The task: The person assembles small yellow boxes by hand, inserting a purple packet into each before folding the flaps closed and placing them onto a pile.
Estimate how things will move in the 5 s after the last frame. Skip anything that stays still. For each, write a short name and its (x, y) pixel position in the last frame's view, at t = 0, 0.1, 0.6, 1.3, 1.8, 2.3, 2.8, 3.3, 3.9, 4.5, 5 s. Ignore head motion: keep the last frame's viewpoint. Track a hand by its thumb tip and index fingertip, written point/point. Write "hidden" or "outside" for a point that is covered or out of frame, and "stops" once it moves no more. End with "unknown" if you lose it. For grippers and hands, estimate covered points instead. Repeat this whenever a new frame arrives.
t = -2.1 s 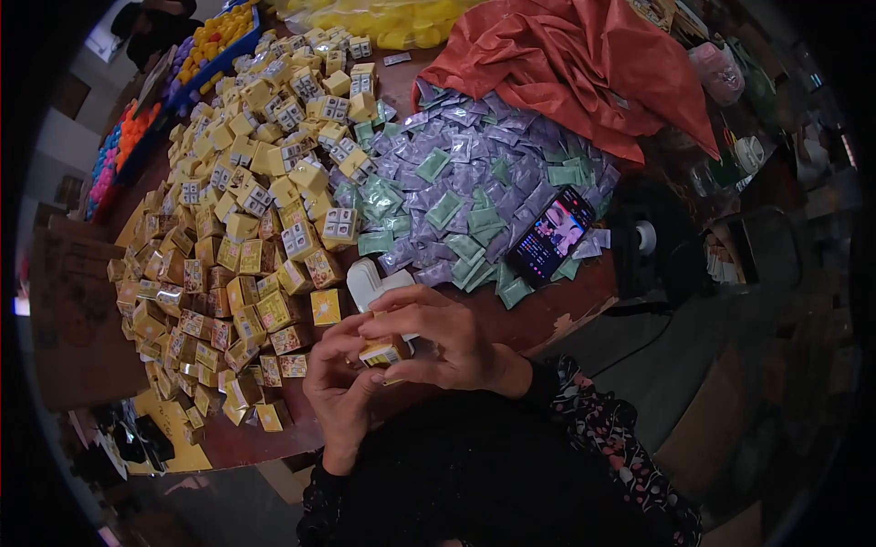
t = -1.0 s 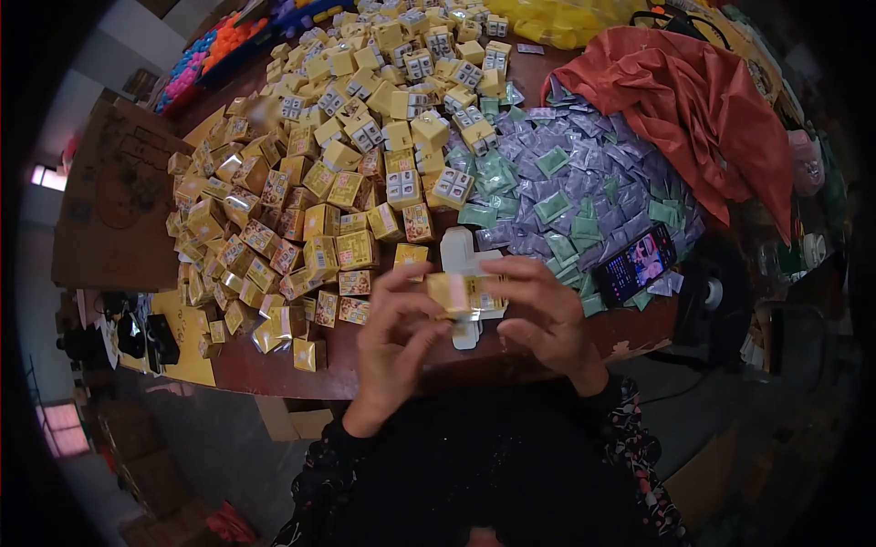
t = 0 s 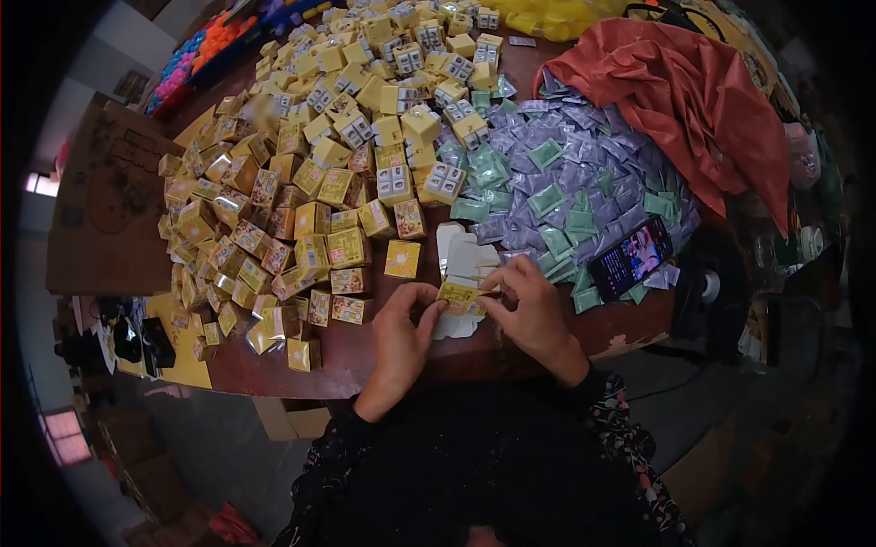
small yellow box: (463, 294) (462, 292) (474, 300) (479, 307) (486, 292) (477, 313) (478, 328) (470, 327) (467, 334) (459, 328) (427, 296)
left hand: (441, 304)/(432, 293) (435, 303)/(429, 294) (438, 308)/(436, 298) (436, 316)/(439, 307) (469, 331)/(466, 273) (467, 344)/(467, 298) (462, 349)/(462, 309) (462, 345)/(451, 298) (465, 347)/(463, 307) (462, 351)/(465, 307) (430, 324)/(391, 267)
right hand: (483, 308)/(489, 287) (487, 302)/(493, 290) (495, 309)/(504, 285) (495, 332)/(489, 308) (479, 326)/(474, 314) (479, 339)/(489, 325) (479, 330)/(478, 292) (472, 336)/(477, 307) (474, 321)/(479, 310) (487, 344)/(478, 319) (452, 325)/(465, 286)

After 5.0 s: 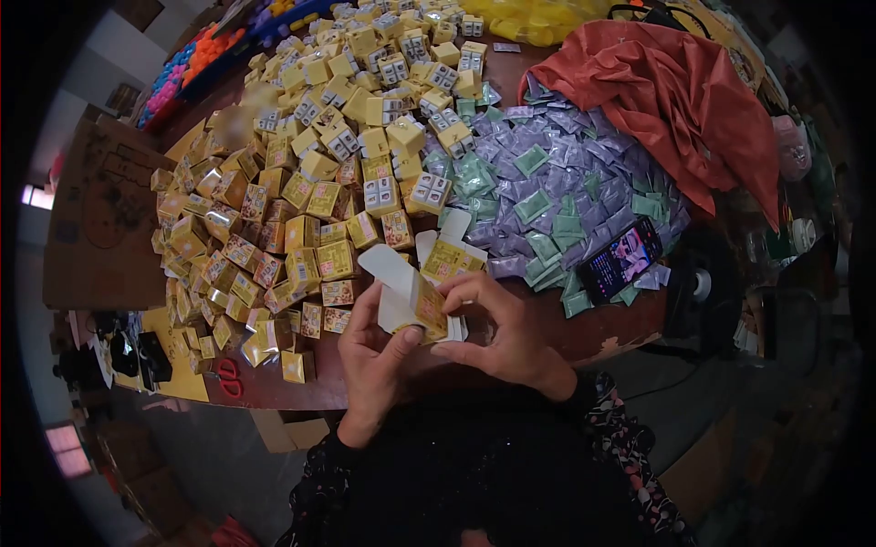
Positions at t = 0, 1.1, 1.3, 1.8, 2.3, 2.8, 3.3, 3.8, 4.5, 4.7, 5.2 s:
small yellow box: (415, 306) (446, 310) (449, 311) (460, 314) (463, 332) (456, 330) (457, 332) (315, 270) hidden hidden hidden
small yellow box: (453, 260) (453, 260) (453, 260) (453, 260) (453, 260) (453, 260) (453, 260) (453, 260) (455, 278) (449, 290) (457, 303)
small green packet: hidden (470, 320) (469, 318) (458, 305) hidden hidden hidden hidden hidden hidden hidden
left hand: (418, 334)/(379, 278) (457, 343)/(440, 273) (460, 343)/(440, 275) (461, 345)/(443, 290) (462, 351)/(457, 323) (461, 348)/(442, 309) (459, 349)/(457, 318) (324, 301)/(314, 286) (468, 323)/(413, 249) (469, 324)/(421, 252) (470, 335)/(434, 266)
right hand: (440, 334)/(452, 295) (472, 299)/(473, 289) (468, 299)/(470, 290) (475, 346)/(466, 280) (467, 341)/(471, 308) (461, 339)/(471, 316) (469, 333)/(477, 322) (507, 258)/(503, 246) (480, 272)/(491, 283) (480, 288)/(484, 282) (467, 318)/(478, 266)

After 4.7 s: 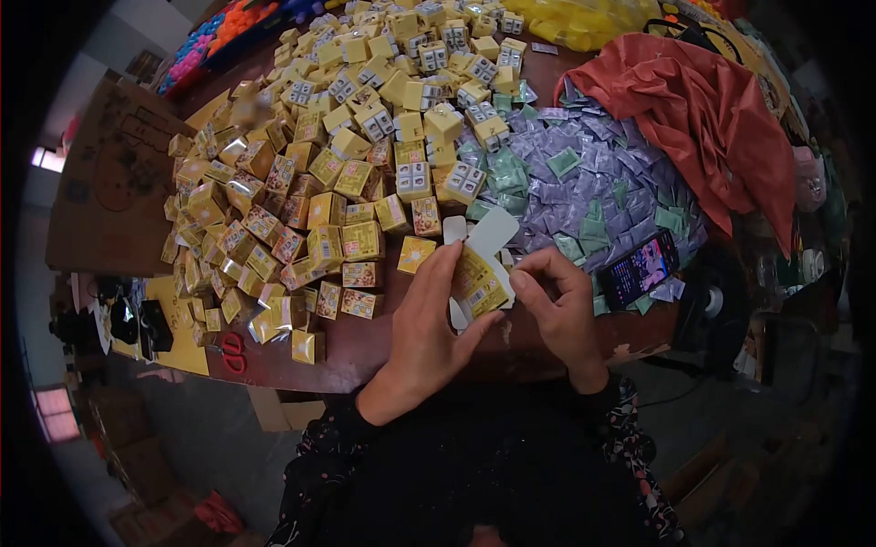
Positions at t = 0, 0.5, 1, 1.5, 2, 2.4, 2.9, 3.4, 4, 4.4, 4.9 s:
small yellow box: (475, 282) (488, 297) (500, 289) (522, 312) (539, 325) (537, 333) (511, 322) (512, 326) (516, 331) (512, 332) (500, 333)
left hand: (496, 317)/(458, 239) (496, 328)/(474, 254) (481, 320)/(485, 269) (484, 336)/(500, 291) (488, 343)/(483, 298) (485, 346)/(477, 321) (492, 344)/(460, 267) (498, 363)/(500, 309) (496, 351)/(497, 323) (493, 349)/(488, 320) (496, 348)/(492, 308)
right hand: (512, 282)/(515, 276) (497, 310)/(514, 259) (483, 331)/(483, 290) (496, 338)/(501, 317) (495, 334)/(496, 301) (493, 329)/(501, 305) (521, 302)/(525, 292) (529, 273)/(540, 273) (501, 350)/(513, 307) (498, 343)/(515, 319) (500, 328)/(507, 312)

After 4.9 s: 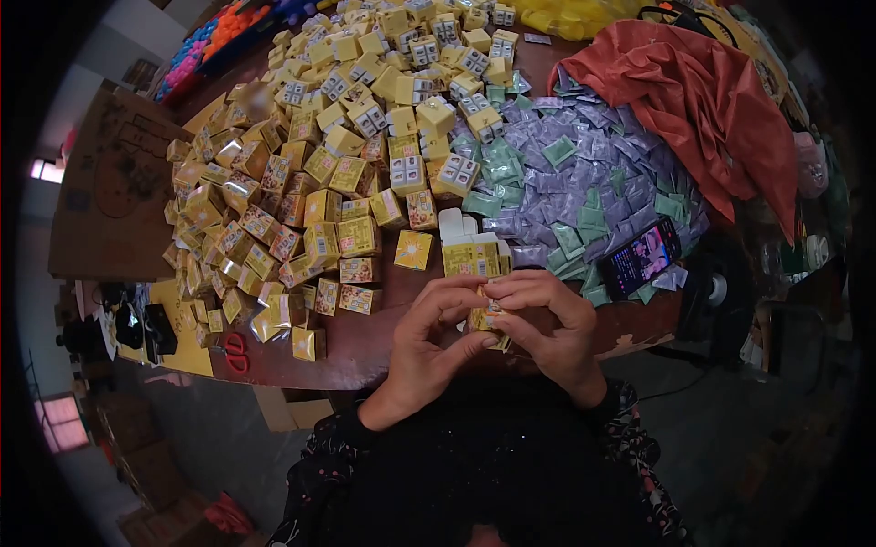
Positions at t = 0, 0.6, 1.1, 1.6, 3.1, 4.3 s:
small yellow box: (490, 323) (489, 324) (484, 283) (452, 295) (490, 311) (481, 315)
left hand: (492, 340)/(487, 299) (488, 336)/(493, 312) (455, 327)/(376, 239) (464, 327)/(444, 265) (484, 344)/(486, 305) (475, 329)/(477, 304)
right hand: (495, 319)/(502, 303) (497, 329)/(503, 315) (489, 324)/(507, 280) (593, 224)/(597, 209) (490, 343)/(480, 287) (488, 324)/(488, 308)

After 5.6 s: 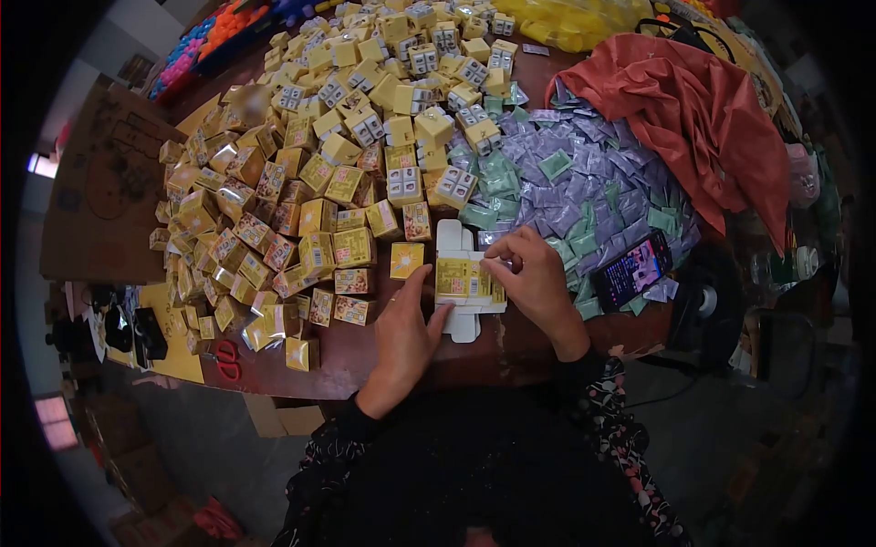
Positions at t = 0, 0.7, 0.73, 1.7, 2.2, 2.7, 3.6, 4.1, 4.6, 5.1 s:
small yellow box: (467, 279) (471, 305) (468, 308) (476, 329) (484, 329) (482, 333) (512, 329) (509, 336) (496, 330) (493, 326)
left hand: (447, 305)/(427, 272) (421, 315)/(431, 302) (422, 316)/(432, 302) (477, 347)/(456, 292) (458, 344)/(460, 308) (454, 345)/(447, 318) (479, 343)/(465, 302) (482, 349)/(469, 304) (463, 335)/(455, 319) (484, 349)/(459, 275)
right hand: (485, 264)/(490, 250) (490, 331)/(487, 321) (488, 334)/(486, 328) (476, 332)/(479, 277) (475, 339)/(480, 276) (478, 330)/(474, 302) (485, 334)/(495, 319) (489, 321)/(500, 313) (486, 339)/(486, 322) (503, 354)/(486, 298)

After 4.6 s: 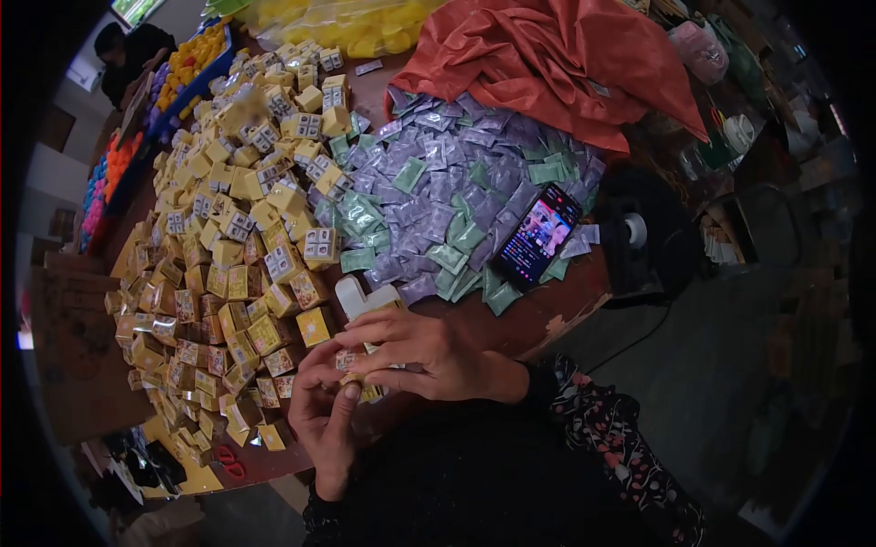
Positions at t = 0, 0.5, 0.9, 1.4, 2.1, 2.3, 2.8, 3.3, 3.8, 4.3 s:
small yellow box: (364, 376) (360, 373) (343, 348) (331, 364) (359, 344) (355, 349) (370, 366) (366, 367) (372, 368) (369, 374)
small green packet: hidden hidden hidden (462, 255) (369, 319) (359, 332) hidden hidden hidden hidden
left hand: (353, 385)/(339, 374) (374, 391)/(310, 342) (364, 379)/(323, 331) (348, 393)/(312, 347) (378, 365)/(334, 321) (377, 369)/(329, 326) (381, 393)/(355, 352) (371, 391)/(341, 362) (379, 389)/(344, 351) (373, 388)/(358, 363)
right hand: (370, 382)/(358, 370) (397, 388)/(356, 346) (376, 371)/(371, 341) (453, 267)/(463, 249) (378, 336)/(388, 334) (375, 350)/(375, 345) (378, 400)/(351, 336) (374, 383)/(353, 358) (371, 374)/(367, 359) (375, 378)/(367, 366)

